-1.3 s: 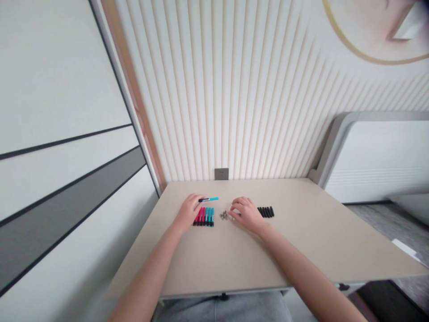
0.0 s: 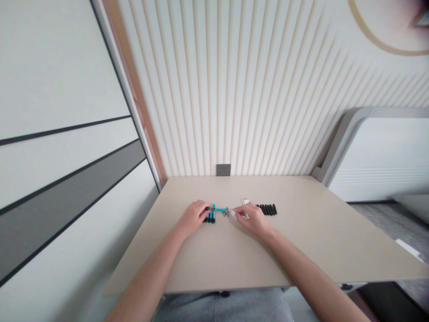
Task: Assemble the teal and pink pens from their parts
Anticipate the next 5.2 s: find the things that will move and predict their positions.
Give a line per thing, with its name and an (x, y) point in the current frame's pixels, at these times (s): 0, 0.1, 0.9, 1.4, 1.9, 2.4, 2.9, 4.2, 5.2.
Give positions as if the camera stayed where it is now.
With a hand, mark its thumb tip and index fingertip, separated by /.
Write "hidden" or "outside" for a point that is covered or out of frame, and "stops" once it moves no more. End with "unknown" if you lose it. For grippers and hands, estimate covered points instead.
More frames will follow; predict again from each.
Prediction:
white ink refill: hidden hidden hidden hidden hidden hidden hidden (248, 196) (242, 205)
right hand: (239, 214)/(236, 215) (237, 216)/(235, 217) (233, 215)/(230, 216) (233, 215)/(230, 213) (243, 204)/(240, 203) (246, 210)/(247, 213) (248, 207)/(249, 212) (249, 198)/(246, 198) (239, 209)/(240, 208)

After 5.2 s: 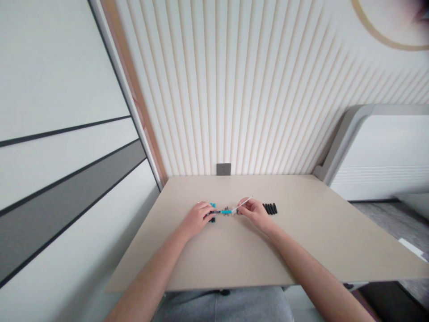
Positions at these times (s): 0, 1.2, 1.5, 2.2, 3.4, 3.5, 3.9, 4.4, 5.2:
white ink refill: (242, 204) (238, 215) (238, 216) (236, 216) (233, 212) (233, 213) (233, 210) stops
right hand: (238, 208)/(240, 208) (236, 215)/(235, 217) (236, 216)/(235, 219) (235, 216)/(235, 219) (237, 214)/(235, 218) (240, 210)/(235, 214) (245, 209)/(242, 205) stops

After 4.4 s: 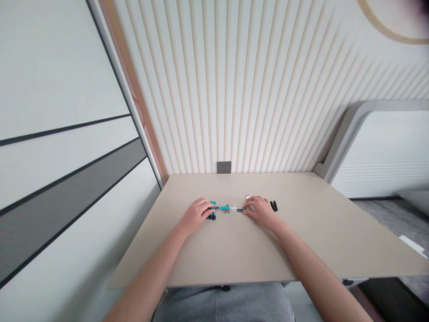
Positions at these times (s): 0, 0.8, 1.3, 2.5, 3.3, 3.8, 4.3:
right hand: (244, 212)/(244, 209) (244, 209)/(243, 206) (243, 205)/(240, 204) (243, 206)/(239, 207) (242, 207)/(239, 208) (239, 210)/(234, 205) (244, 205)/(243, 205)

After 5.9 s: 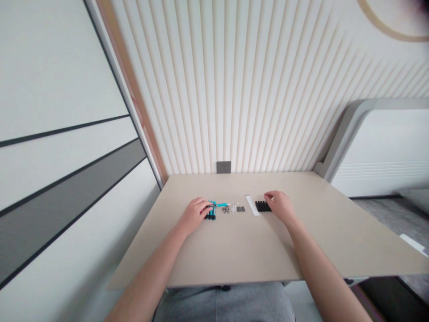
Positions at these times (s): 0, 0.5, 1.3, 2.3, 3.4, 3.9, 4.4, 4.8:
black pen grip: hidden hidden (256, 203) (247, 203) (244, 203) (242, 204) (236, 206) (236, 206)
right hand: (266, 197)/(263, 197) (259, 202)/(258, 205) (258, 205)/(257, 205) (249, 204)/(246, 205) (248, 201)/(246, 201) (247, 202)/(245, 202) (241, 206)/(240, 204) (239, 209)/(238, 206)

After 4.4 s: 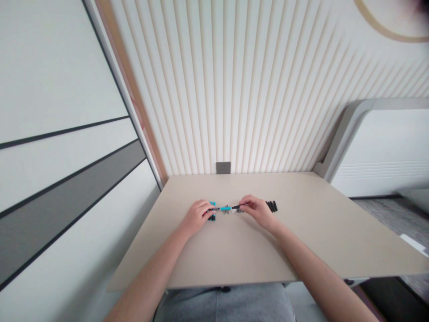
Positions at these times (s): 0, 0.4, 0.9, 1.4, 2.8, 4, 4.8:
teal pen barrel: (222, 208) (223, 210) (221, 207) (220, 207) (221, 209) (215, 202) (217, 205)
black pen grip: (237, 207) (236, 207) (236, 206) (235, 206) (236, 210) (229, 199) (231, 203)
left hand: (215, 212)/(216, 210) (216, 214)/(216, 213) (215, 212)/(216, 209) (213, 210)/(215, 208) (214, 212)/(216, 210) (208, 205)/(210, 203) (210, 208)/(212, 205)
right hand: (241, 207)/(240, 205) (239, 210)/(239, 207) (237, 210)/(234, 208) (238, 210)/(236, 204) (237, 213)/(236, 209) (232, 215)/(232, 216) (243, 204)/(242, 201)

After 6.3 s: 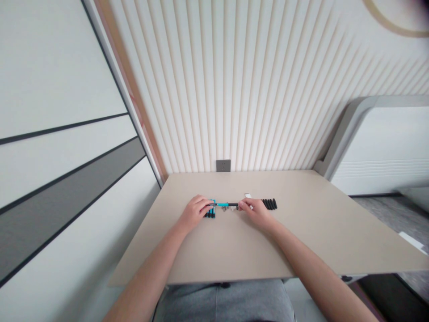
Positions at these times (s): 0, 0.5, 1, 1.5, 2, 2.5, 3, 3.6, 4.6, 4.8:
teal pen barrel: (219, 205) (220, 205) (221, 205) (221, 205) (223, 205) (225, 201) (226, 198) (225, 197) (226, 197) (229, 199)
black pen grip: (233, 205) (233, 205) (235, 204) (235, 204) (237, 204) (238, 201) (240, 199) stops
left hand: (211, 207)/(214, 204) (212, 207)/(214, 204) (213, 208)/(214, 205) (212, 208)/(214, 204) (210, 206)/(211, 206) (209, 203)/(211, 202) (212, 206)/(215, 198) (211, 207)/(214, 194) (211, 208)/(216, 195) (212, 210)/(219, 198)
right hand: (240, 204)/(239, 210) (240, 205)/(240, 210) (242, 203)/(242, 212) (238, 207)/(237, 206) (240, 207)/(238, 205) (242, 203)/(240, 201) (243, 202)/(241, 200) stops

